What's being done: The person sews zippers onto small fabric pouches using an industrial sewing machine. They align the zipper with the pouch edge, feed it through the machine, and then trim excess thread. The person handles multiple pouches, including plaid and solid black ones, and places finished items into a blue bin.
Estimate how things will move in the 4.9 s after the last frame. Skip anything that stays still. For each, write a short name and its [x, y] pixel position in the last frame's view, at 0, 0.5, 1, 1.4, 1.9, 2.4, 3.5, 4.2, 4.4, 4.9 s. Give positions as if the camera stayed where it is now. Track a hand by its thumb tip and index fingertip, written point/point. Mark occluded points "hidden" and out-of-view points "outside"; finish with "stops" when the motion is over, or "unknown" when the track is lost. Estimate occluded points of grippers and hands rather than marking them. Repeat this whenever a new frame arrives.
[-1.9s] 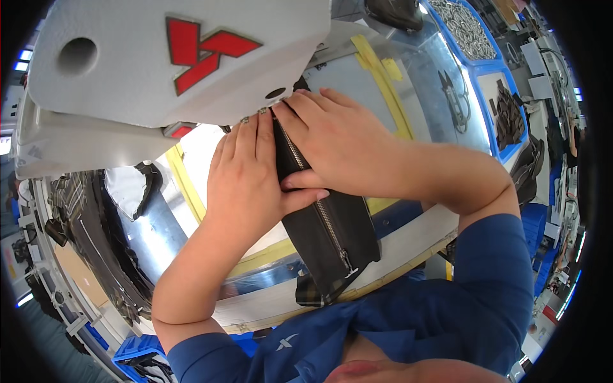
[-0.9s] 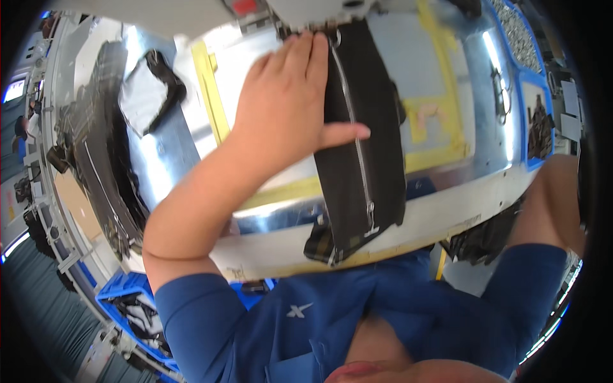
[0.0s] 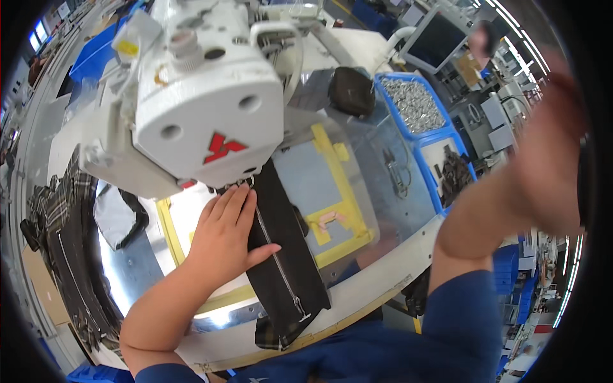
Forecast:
small black pouch with grey lining: [120, 216] [120, 216] [118, 211] [278, 249] [267, 242] [266, 249] [272, 260] [272, 260] [272, 261] [259, 234]
left hand: [275, 248]/[252, 193] [275, 246]/[260, 198] [135, 236]/[127, 229] [276, 285]/[280, 267] [232, 226]/[225, 214] [237, 240]/[234, 230] [253, 248]/[251, 240] [251, 249]/[252, 243] [252, 247]/[252, 242] [227, 207]/[218, 210]
right hand: [516, 94]/[502, 75] [350, 115]/[344, 99] [325, 134]/[323, 118] [266, 233]/[256, 193] [277, 225]/[278, 210] [273, 233]/[270, 225] [271, 249]/[269, 237] [273, 243]/[271, 239] [274, 243]/[273, 239] [255, 192]/[265, 191]

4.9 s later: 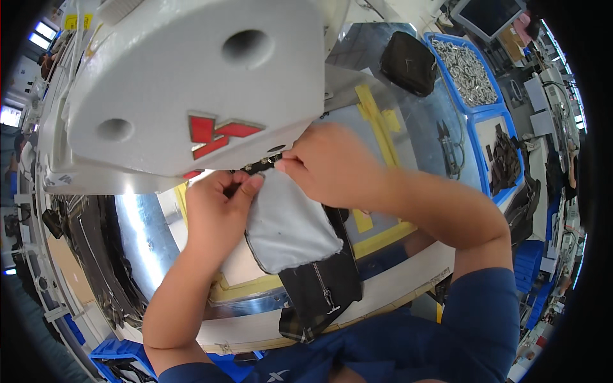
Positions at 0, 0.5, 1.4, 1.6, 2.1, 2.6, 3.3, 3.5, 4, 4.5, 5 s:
long black zipper panel with plaid end: [318, 275] [318, 275] [318, 275] [318, 275] [318, 275] [318, 275] [318, 275] [318, 275] [316, 244] stops
small black pouch with grey lining: [290, 220] [280, 202] [282, 202] [289, 196] [296, 196] [299, 194] [293, 198] [296, 199] [307, 194] [302, 193] [301, 192]
left hand: [254, 182]/[244, 185] [234, 170]/[232, 157] [236, 166]/[231, 152] [240, 165]/[238, 152] [239, 169]/[236, 154] [243, 166]/[241, 150] [232, 201]/[222, 184] [245, 215]/[232, 190] [299, 249]/[296, 196] [297, 248]/[289, 206] [293, 248]/[286, 203]
right hand: [287, 165]/[298, 163] [288, 144]/[297, 142] [302, 145]/[299, 143] [297, 140]/[306, 141] [295, 137]/[308, 136] [293, 136]/[309, 136] [292, 136]/[303, 136] [299, 138]/[315, 138] [301, 138]/[317, 139] [291, 140]/[304, 142] [295, 137]/[307, 136]

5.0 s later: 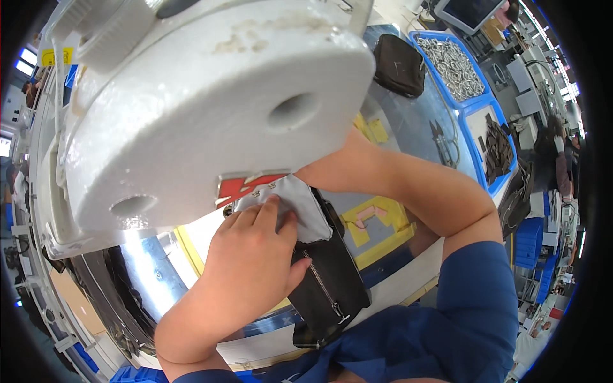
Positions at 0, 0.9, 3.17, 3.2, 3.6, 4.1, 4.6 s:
long black zipper panel with plaid end: [321, 260] [319, 259] [386, 333] [343, 339] [247, 327] [290, 269] [339, 310]
small black pouch with grey lining: [299, 209] [305, 206] [347, 358] [345, 345] [334, 335] [346, 329] [359, 368]
left hand: [298, 265]/[286, 222] [303, 268]/[299, 222] outside/[397, 378] outside outside [256, 256]/[257, 228] [315, 266]/[303, 238]
right hand: [287, 154]/[299, 151] [300, 154]/[302, 149] [395, 349]/[362, 326] [371, 349]/[348, 323] [333, 329]/[319, 316] [346, 313]/[334, 286] [313, 255]/[296, 228]

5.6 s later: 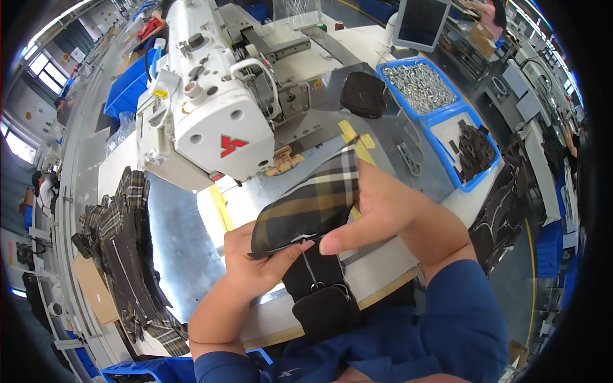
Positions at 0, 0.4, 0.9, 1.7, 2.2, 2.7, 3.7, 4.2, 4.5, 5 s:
long black zipper panel with plaid end: [306, 230] [309, 227] [299, 222] [289, 226] [282, 233] [278, 250] [284, 248] [283, 252] [285, 247] [283, 246]
small black pouch with grey lining: [326, 311] [330, 308] [336, 302] [334, 300] [324, 305] [328, 305] [322, 310] [312, 312] stops
left hand: [304, 245]/[302, 227] [300, 259]/[304, 240] [292, 265]/[310, 262] [294, 267]/[302, 271] [279, 260]/[286, 267] [295, 276]/[299, 287] [270, 292]/[251, 267] [249, 277]/[259, 259] [268, 293]/[267, 271] [275, 283]/[276, 274]
right hand: [321, 246]/[299, 209] [318, 247]/[301, 215] [309, 249]/[286, 219] [296, 249]/[273, 213] [317, 234]/[303, 222] [314, 254]/[309, 245] [316, 264]/[306, 254] [318, 273]/[308, 265] stops

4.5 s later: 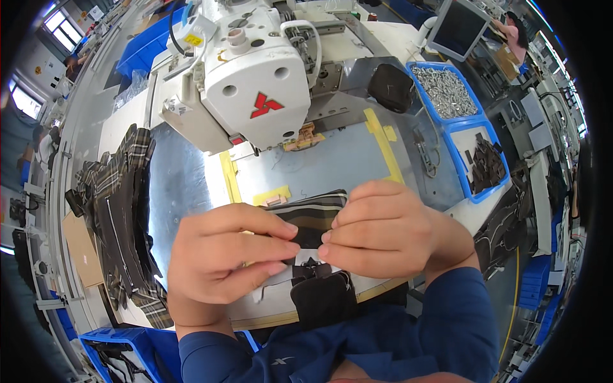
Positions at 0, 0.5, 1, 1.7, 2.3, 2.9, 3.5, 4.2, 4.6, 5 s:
long black zipper panel with plaid end: [308, 225] [305, 224] [314, 222] [319, 232] [319, 246] [318, 244] [319, 221] [329, 223] stops
small black pouch with grey lining: [324, 299] [323, 300] [326, 300] [329, 299] [330, 298] [333, 302] [334, 308] [341, 298] [337, 285] [332, 275]
left hand: [282, 273]/[286, 249] [289, 263]/[294, 254] [298, 256]/[304, 250] [315, 238]/[308, 197] [315, 223]/[312, 213] [319, 210]/[313, 198] [307, 168]/[301, 158] [323, 216]/[309, 165] [326, 220]/[311, 167] [327, 222]/[313, 168]
right hand: [337, 254]/[331, 249] [335, 258]/[331, 251] [343, 261]/[334, 251] [327, 207]/[322, 196] [329, 216]/[326, 208] [323, 207]/[326, 198] [312, 158]/[319, 161] [318, 155]/[329, 153] [322, 173]/[328, 153] [318, 202]/[318, 169]

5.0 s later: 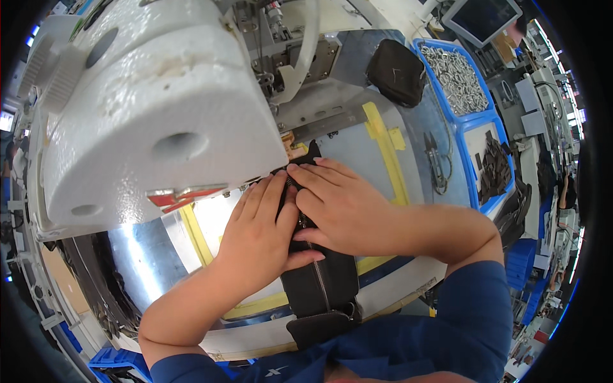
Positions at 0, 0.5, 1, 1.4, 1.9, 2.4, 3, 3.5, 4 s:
long black zipper panel with plaid end: [316, 260] [318, 265] [317, 262] [312, 238] [314, 242] stops
small dark fabric tab: hidden hidden hidden hidden [475, 154] [316, 150] [293, 165] stops
left hand: [314, 256]/[294, 192] [312, 255]/[293, 190] [311, 254]/[291, 190] [302, 247]/[284, 182] [307, 243]/[294, 177] [314, 244]/[296, 189] [316, 245]/[296, 187] [314, 245]/[296, 186] [315, 247]/[302, 201]
right hand: [302, 235]/[300, 192] [305, 236]/[300, 194] [305, 235]/[297, 196] [396, 164]/[399, 148] [472, 160]/[477, 151] [324, 156]/[324, 148] [306, 169]/[307, 163] [307, 172]/[309, 166] [310, 176]/[304, 167]

